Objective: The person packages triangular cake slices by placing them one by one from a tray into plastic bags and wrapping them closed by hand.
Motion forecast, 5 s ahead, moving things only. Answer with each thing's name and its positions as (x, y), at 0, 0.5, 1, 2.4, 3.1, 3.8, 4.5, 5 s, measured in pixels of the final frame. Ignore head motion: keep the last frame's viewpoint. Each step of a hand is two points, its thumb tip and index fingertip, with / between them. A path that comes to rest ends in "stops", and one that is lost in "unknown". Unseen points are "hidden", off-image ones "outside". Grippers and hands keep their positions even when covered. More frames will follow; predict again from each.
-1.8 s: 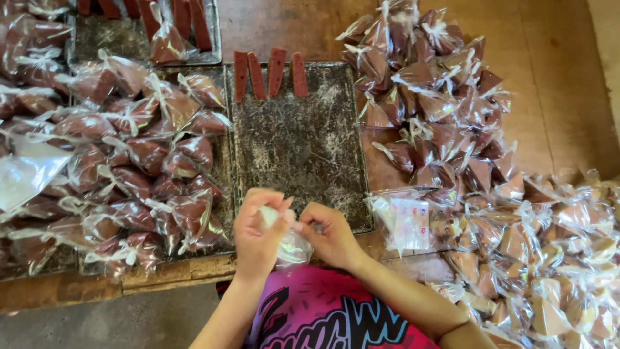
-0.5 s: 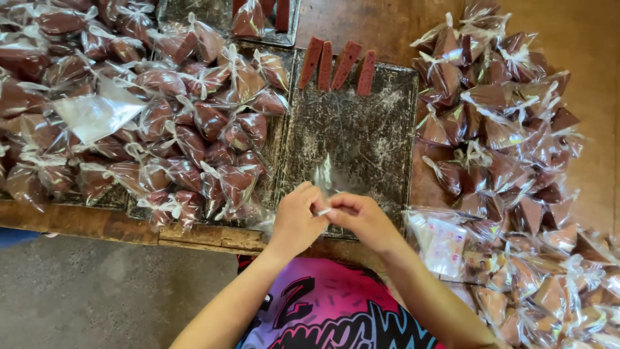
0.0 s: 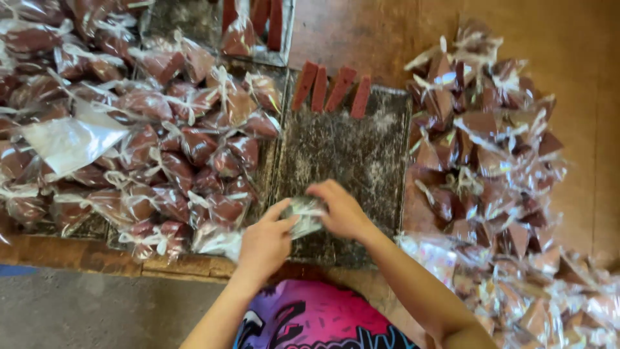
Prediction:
triangular cake slice: (361, 98) (362, 99) hidden (335, 293) (339, 297) (342, 302) hidden hidden
bunch of empty plastic bags: (219, 241) (229, 229) (245, 250) (301, 296) (236, 262) (278, 258) (321, 276) (285, 289)
clear plastic bag: (304, 216) (310, 216) (327, 238) (335, 285) (311, 257) (341, 297) hidden hidden
left hand: (285, 230)/(297, 215) (290, 224)/(302, 198) (313, 247)/(324, 211) (317, 258)/(322, 265) (304, 252)/(310, 240) (349, 280)/(345, 271) (332, 251)/(330, 228) (319, 247)/(323, 236)
right hand: (309, 210)/(309, 186) (373, 93)/(384, 92) (328, 242)/(340, 227) (345, 255)/(332, 250) (315, 233)/(306, 235) (347, 265)/(338, 269) (333, 241)/(334, 242) (368, 235)/(367, 229)

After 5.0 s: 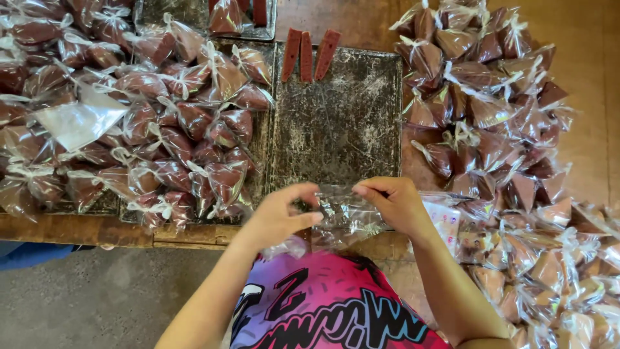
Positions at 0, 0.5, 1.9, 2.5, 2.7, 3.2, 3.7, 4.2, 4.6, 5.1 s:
triangular cake slice: (326, 54) (326, 54) (326, 54) (332, 64) (329, 130) (308, 192) (307, 184) (326, 225) hidden hidden
bunch of empty plastic bags: (284, 247) (250, 221) (262, 215) (229, 199) (241, 207) (219, 211) (223, 200) (289, 250) (240, 232) (252, 223)
clear plastic bag: (346, 213) (339, 204) (301, 197) (300, 188) (311, 193) (306, 194) (309, 189) (332, 227) (309, 229) hidden
left hand: (313, 205)/(317, 196) (323, 204)/(313, 210) (319, 223)/(330, 200) (284, 195)/(292, 171) (297, 198)/(305, 174) (299, 212)/(285, 175) (297, 202)/(292, 201) (288, 213)/(300, 210) (308, 218)/(312, 195) (315, 213)/(308, 205)
right hand: (359, 190)/(359, 186) (355, 188)/(354, 186) (306, 224)/(294, 209) (331, 77)/(345, 68) (338, 155)/(347, 136) (321, 225)/(331, 208) (321, 187)/(320, 183) (333, 211)/(324, 213) (310, 223)/(307, 220) (309, 208)/(311, 206)

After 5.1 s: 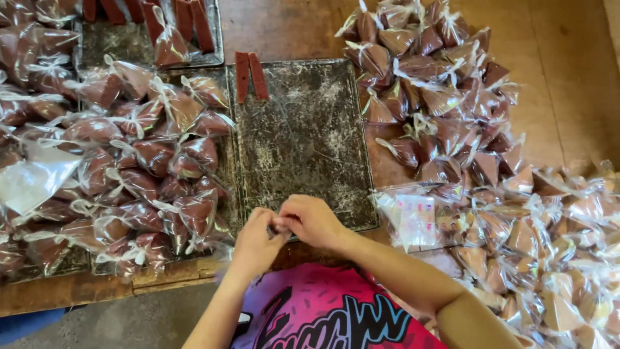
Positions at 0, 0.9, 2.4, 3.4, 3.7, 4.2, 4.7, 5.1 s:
triangular cake slice: (258, 76) (258, 76) (258, 76) (258, 76) (258, 76) (263, 122) (277, 184) (290, 240)
bunch of empty plastic bags: (225, 252) (287, 237) (196, 261) (219, 250) (169, 219) (196, 241) (203, 237) (232, 255)
clear plastic bag: hidden hidden (261, 195) (249, 215) (224, 217) (261, 212) (279, 217) (281, 233)
left hand: (286, 229)/(279, 223) (291, 224)/(273, 187) (256, 230)/(246, 237) (274, 242)/(284, 214) (200, 227)/(202, 203) (245, 223)/(253, 200) (266, 227)/(274, 195) (260, 252)/(259, 223)
right hand: (280, 226)/(282, 223) (299, 211)/(304, 217) (300, 210)/(295, 211) (286, 255)/(282, 249) (239, 156)/(233, 135) (276, 139)/(276, 123) (290, 239)/(285, 202) (290, 223)/(304, 220)

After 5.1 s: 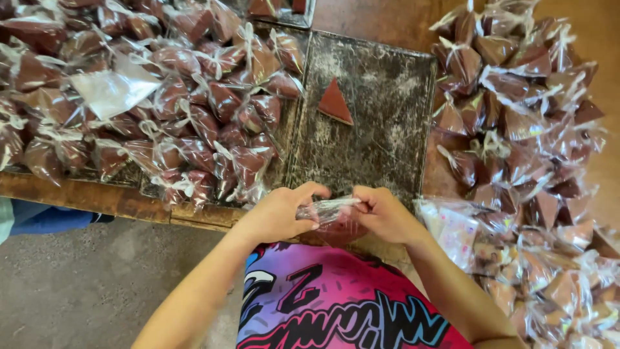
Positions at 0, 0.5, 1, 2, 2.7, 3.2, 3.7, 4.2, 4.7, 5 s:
triangular cake slice: (341, 225) (353, 249) (349, 250) (341, 253) hidden hidden hidden hidden hidden hidden
bunch of empty plastic bags: (287, 220) (309, 250) (300, 246) (298, 199) (340, 225) (312, 220) (286, 215) (261, 210) (271, 223) (266, 217)
clear plastic bag: (334, 215) (351, 244) (335, 233) (344, 245) hidden hidden hidden hidden hidden hidden
clear plastic bag: hidden hidden hidden hidden hidden (353, 226) (357, 224) (314, 172) (318, 192) (284, 211)
left hand: (312, 227)/(318, 199) (330, 217)/(331, 222) (328, 219)/(328, 219) (350, 219)/(344, 217) (335, 189)/(334, 167) (335, 220)/(338, 213) (335, 212)/(328, 222) (324, 210)/(315, 209) (311, 221)/(319, 221) (259, 223)/(271, 216)
right hand: (344, 209)/(358, 210) (353, 212)/(343, 212) (349, 238)/(346, 235) (341, 213)/(338, 221) (359, 202)/(354, 213) (372, 207)/(369, 201) (374, 189)/(376, 179) (338, 215)/(335, 205) (332, 186)/(334, 179) (333, 158)/(346, 133)

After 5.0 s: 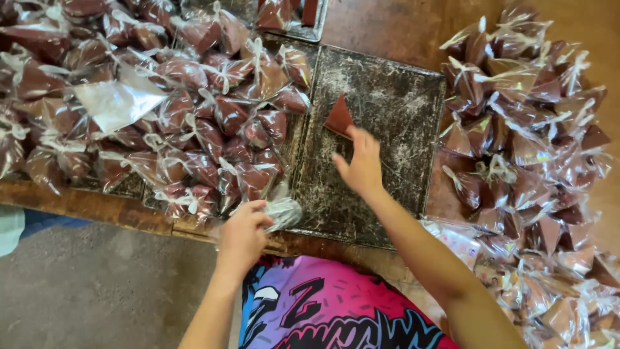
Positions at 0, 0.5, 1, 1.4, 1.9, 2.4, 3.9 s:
triangular cake slice: (340, 117) (340, 117) (340, 117) (337, 120) (353, 211) (337, 248) hidden
bunch of empty plastic bags: (265, 222) (257, 210) (241, 236) (246, 226) (280, 204) (242, 206) (271, 228)
clear plastic bag: (283, 213) (332, 196) (305, 215) (315, 222) (348, 201) (338, 229) (339, 240)
left hand: (257, 226)/(270, 219) (312, 219)/(324, 212) (289, 216)/(297, 197) (295, 222)/(306, 203) (335, 211)/(349, 185) (319, 233)/(308, 213) (335, 239)/(342, 230)
right hand: (335, 157)/(349, 130) (337, 191)/(340, 160) (307, 236)/(295, 217) (340, 135)/(346, 121) (370, 207)/(368, 205) (349, 221)/(371, 223) (336, 223)/(333, 227)

